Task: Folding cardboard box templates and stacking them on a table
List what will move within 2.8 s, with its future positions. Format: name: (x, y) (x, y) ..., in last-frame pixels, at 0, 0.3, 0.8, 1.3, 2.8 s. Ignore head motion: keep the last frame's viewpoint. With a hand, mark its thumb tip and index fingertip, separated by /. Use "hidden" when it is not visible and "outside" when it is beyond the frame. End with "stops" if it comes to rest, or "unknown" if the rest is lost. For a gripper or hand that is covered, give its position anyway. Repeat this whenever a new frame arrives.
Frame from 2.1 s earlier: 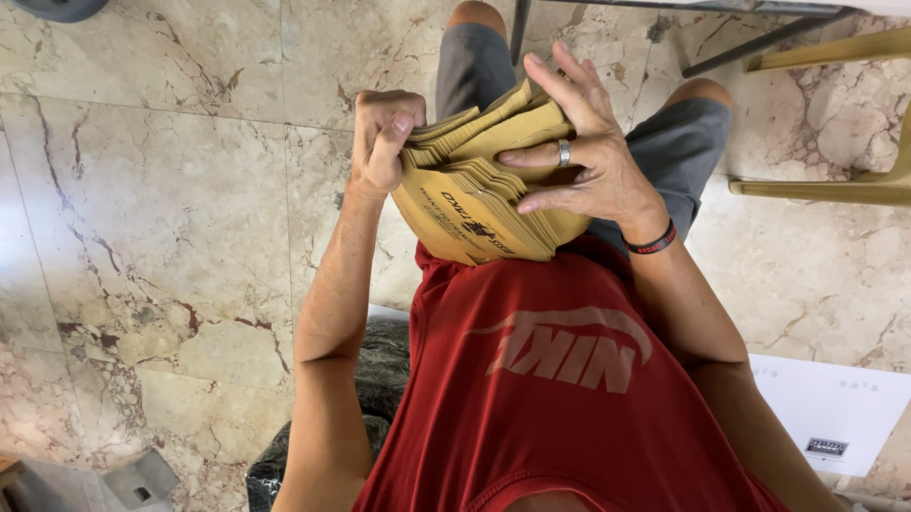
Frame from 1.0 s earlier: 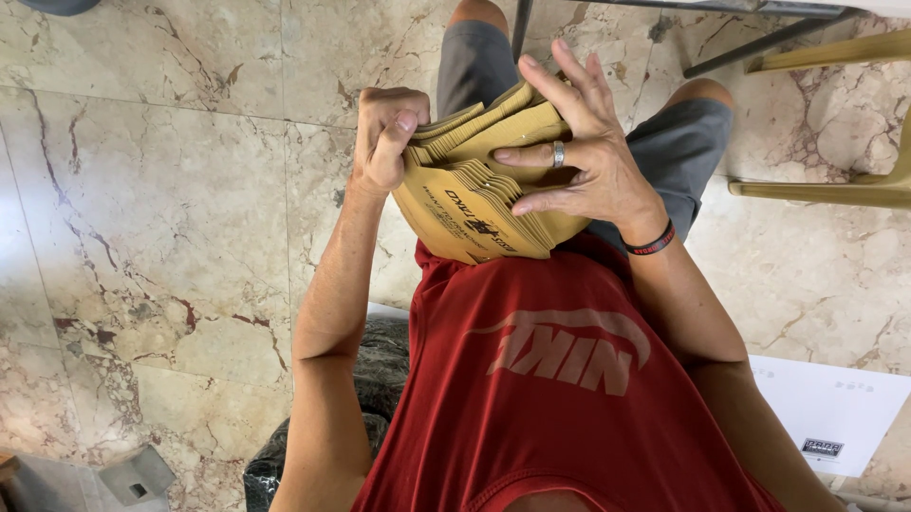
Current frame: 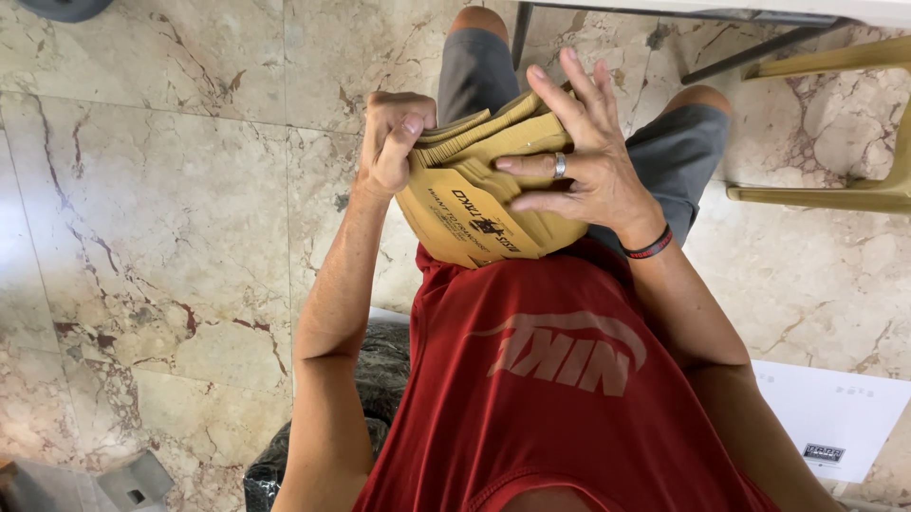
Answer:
bundle of flat brown cardboard box templates: (487, 188) (474, 183) (429, 227) (516, 190) outside
small batch of flat brown cardboard box templates: hidden hidden (517, 164) outside outside
left hand: (416, 113)/(413, 144) (430, 71)/(421, 125) (466, 128)/(485, 92) (495, 148)/(516, 99) outside
right hand: (504, 195)/(498, 157) (532, 201)/(525, 198) (685, 154)/(683, 195) unknown

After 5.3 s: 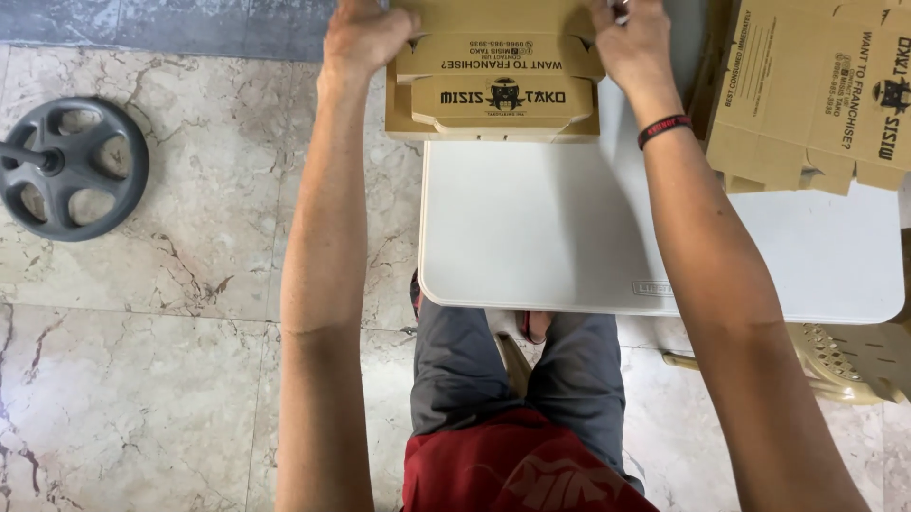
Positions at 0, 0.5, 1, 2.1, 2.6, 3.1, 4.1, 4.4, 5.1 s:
bundle of flat brown cardboard box templates: (498, 46) (520, 50) (524, 54) (491, 46) (491, 46) (491, 46) (491, 46) (491, 46) hidden
bundle of flat brown cardboard box templates: hidden hidden hidden (837, 79) (851, 71) (880, 129) (619, 301) (594, 384) (508, 443)
right hand: (609, 3)/(615, 1) (496, 148)/(510, 167) (567, 191)/(565, 182) unknown

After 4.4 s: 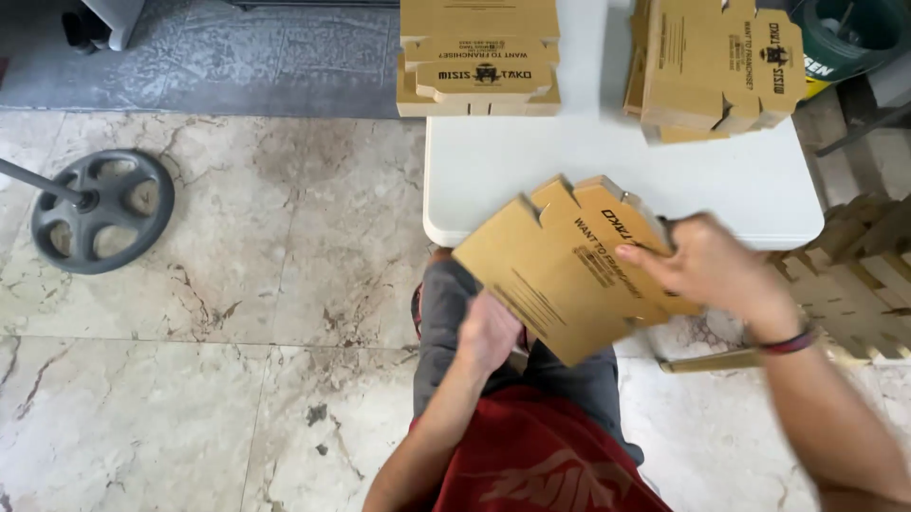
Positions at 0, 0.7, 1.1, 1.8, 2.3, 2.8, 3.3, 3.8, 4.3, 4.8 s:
bundle of flat brown cardboard box templates: (576, 267) (507, 341) (484, 354) (497, 346) (489, 358) (484, 356) (488, 346) stops
left hand: (490, 281)/(511, 262) (463, 302)/(468, 289) (432, 335)/(430, 316) (431, 271)/(428, 314) (402, 276)/(407, 320) (389, 282)/(396, 326) (393, 276)/(398, 319) stops
right hand: (623, 255)/(688, 273) (530, 262)/(533, 273) (485, 310)/(516, 297) (513, 316)/(512, 292) (537, 361)/(522, 348) (529, 352)/(516, 343) (524, 343)/(513, 317) (524, 331)/(511, 294) (524, 338)/(510, 294) (526, 346)/(506, 317)

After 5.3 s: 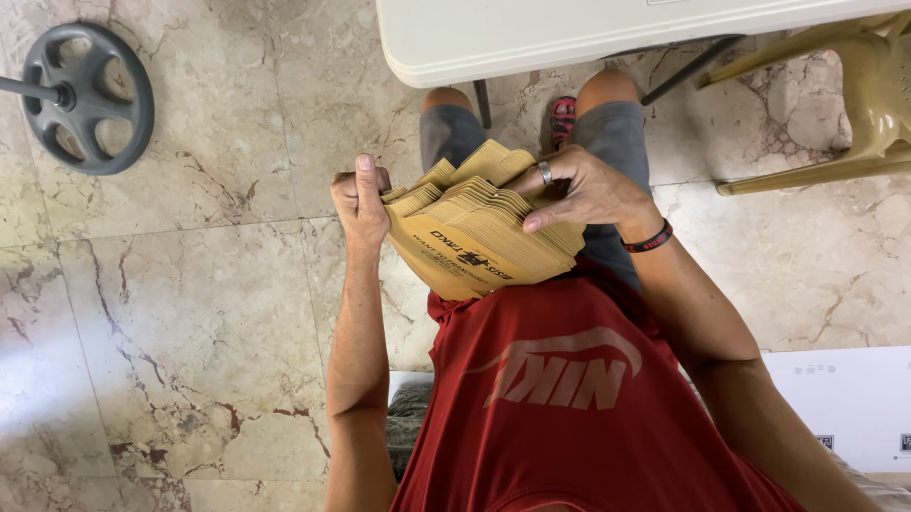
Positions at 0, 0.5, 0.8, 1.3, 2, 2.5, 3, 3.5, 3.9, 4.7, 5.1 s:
bundle of flat brown cardboard box templates: (481, 225) (482, 225) (480, 226) (480, 224) (482, 224) (481, 224) (478, 226) (478, 224) (473, 222) (473, 220) (462, 224)
left hand: (363, 159)/(383, 209) (364, 161)/(381, 211) (364, 161)/(382, 211) (364, 162)/(381, 212) (366, 163)/(384, 212) (366, 167)/(385, 216) (368, 165)/(383, 215) (368, 168)/(385, 217) (369, 168)/(371, 211) (368, 167)/(366, 210) (404, 137)/(426, 159)
right hand: (522, 232)/(501, 197) (520, 214)/(497, 181) (521, 225)/(495, 192) (516, 229)/(496, 192) (511, 238)/(489, 198) (513, 230)/(493, 197) (506, 217)/(480, 201) (508, 241)/(486, 202) (506, 190)/(478, 178) (499, 222)/(481, 174) (486, 232)/(518, 207)

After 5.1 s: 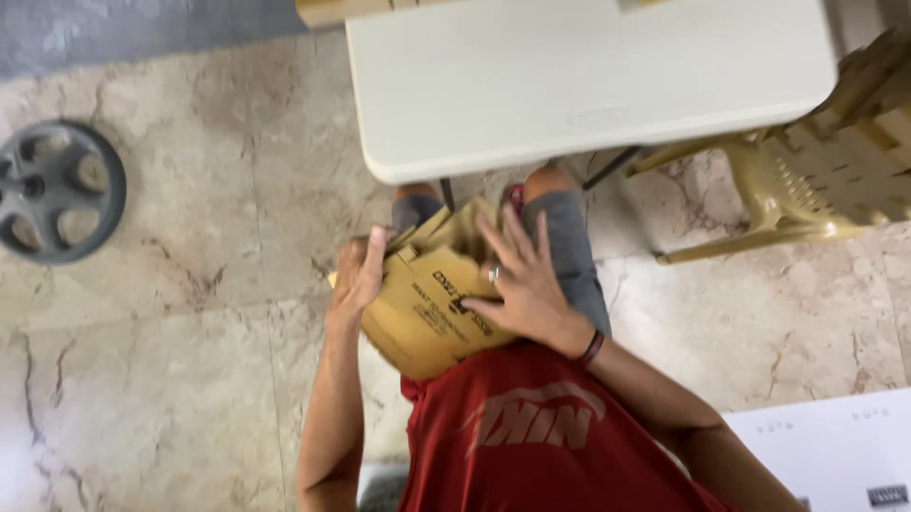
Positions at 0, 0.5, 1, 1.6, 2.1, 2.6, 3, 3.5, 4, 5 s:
bundle of flat brown cardboard box templates: (434, 294) (438, 296) (459, 285) (487, 297) (496, 70) (456, 15) outside outside outside outside
small batch of flat brown cardboard box templates: hidden (539, 149) (605, 42) outside stops
left hand: (381, 222)/(400, 240) (417, 268)/(414, 231) (437, 270)/(435, 223) (454, 354)/(462, 323) (364, 81)/(398, 88) (340, 32)/outside (347, 35)/outside unknown
right hand: (455, 301)/(483, 278) (651, 126)/(652, 110) unknown

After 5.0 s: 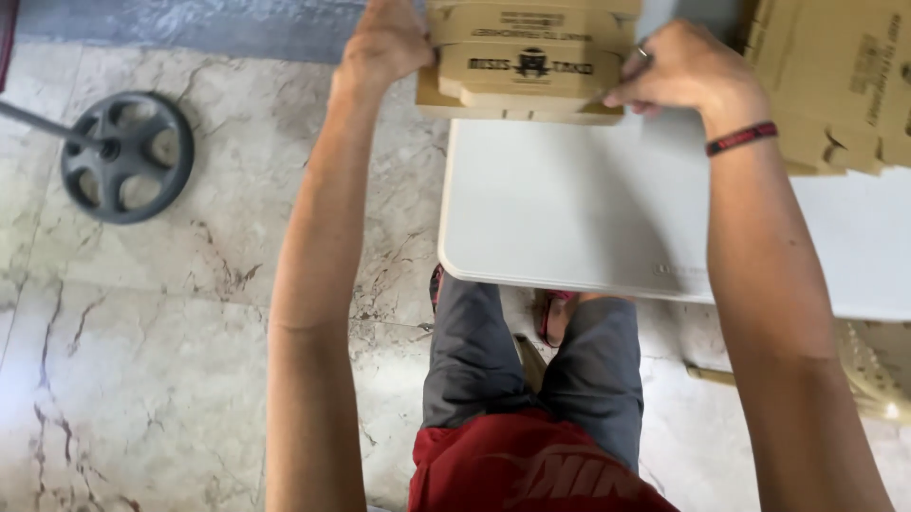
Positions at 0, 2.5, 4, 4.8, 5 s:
bundle of flat brown cardboard box templates: (530, 40) (534, 22) stops
bundle of flat brown cardboard box templates: hidden outside (692, 240) (647, 211) (678, 233)
left hand: (423, 52)/(423, 48) (762, 111)/outside (565, 243)/(545, 168) (560, 232)/(546, 202) (561, 233)/(551, 197)
right hand: (610, 106)/(630, 108) outside outside (635, 278)/(705, 82) (648, 261)/(651, 91)

